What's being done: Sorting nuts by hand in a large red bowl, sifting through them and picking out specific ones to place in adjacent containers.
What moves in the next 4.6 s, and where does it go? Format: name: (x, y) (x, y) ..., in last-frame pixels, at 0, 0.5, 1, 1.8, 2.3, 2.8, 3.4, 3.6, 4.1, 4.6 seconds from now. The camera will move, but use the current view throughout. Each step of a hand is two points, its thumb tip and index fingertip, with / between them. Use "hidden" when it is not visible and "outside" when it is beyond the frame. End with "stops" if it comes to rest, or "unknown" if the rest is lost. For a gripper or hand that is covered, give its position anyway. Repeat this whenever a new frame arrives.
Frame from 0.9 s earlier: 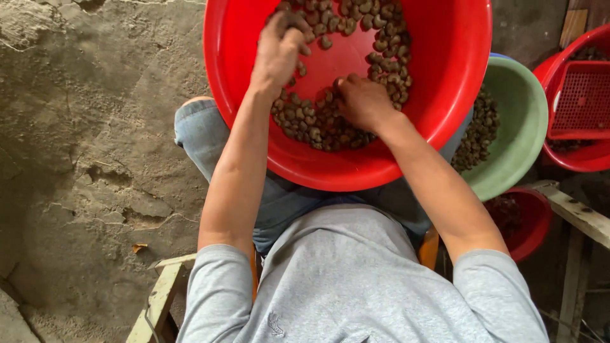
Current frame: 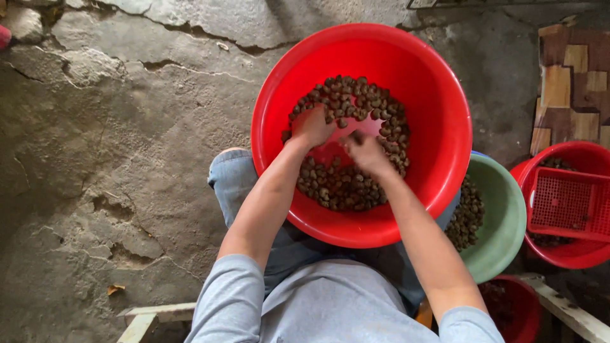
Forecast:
handful of brown cashew nuts: (355, 141) (339, 159) (343, 157) (329, 156) (329, 156) (340, 147) (352, 144) (364, 147) (349, 125) (348, 129)
left hand: (334, 122)/(324, 119) (331, 102)/(327, 116) (323, 143)/(315, 141) (327, 136)/(321, 130) (344, 114)/(336, 121) (330, 94)/(330, 111) (345, 117)/(340, 126) (328, 107)/(328, 119) (320, 112)/(324, 111) (319, 129)/(323, 120)
right hand: (347, 138)/(346, 144) (334, 163)/(341, 152) (339, 157)/(344, 150) (323, 163)/(330, 146) (324, 162)/(331, 154) (330, 155)/(337, 148) (347, 131)/(345, 132) (367, 124)/(361, 140) (346, 130)/(351, 117) (350, 131)/(349, 113)

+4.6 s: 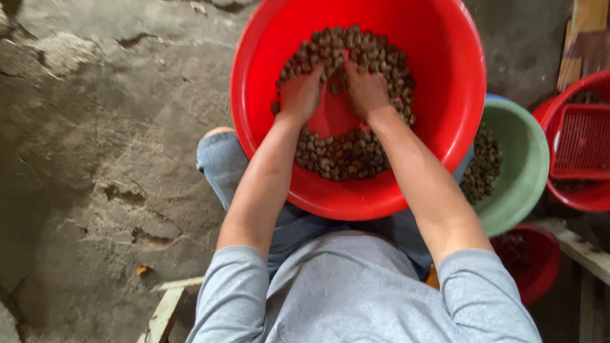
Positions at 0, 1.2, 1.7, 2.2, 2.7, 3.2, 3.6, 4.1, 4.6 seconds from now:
handful of brown cashew nuts: (349, 81) (344, 81) (353, 75) (353, 58) (346, 70) (372, 90) (386, 78) (374, 90) (371, 90)
left hand: (316, 84)/(319, 74) (325, 48)/(329, 59) (323, 37)/(328, 52) (321, 37)/(321, 53) (316, 38)/(319, 53) (314, 55)/(309, 50) (313, 66)/(304, 58) (317, 51)/(314, 73) (318, 73)/(318, 54)
right hand: (352, 83)/(350, 62) (352, 97)/(349, 75) (342, 81)/(348, 75) (344, 44)/(346, 52) (349, 77)/(347, 51) (366, 46)/(367, 67) (399, 44)/(381, 56) (379, 50)/(373, 71) (374, 56)/(368, 73)

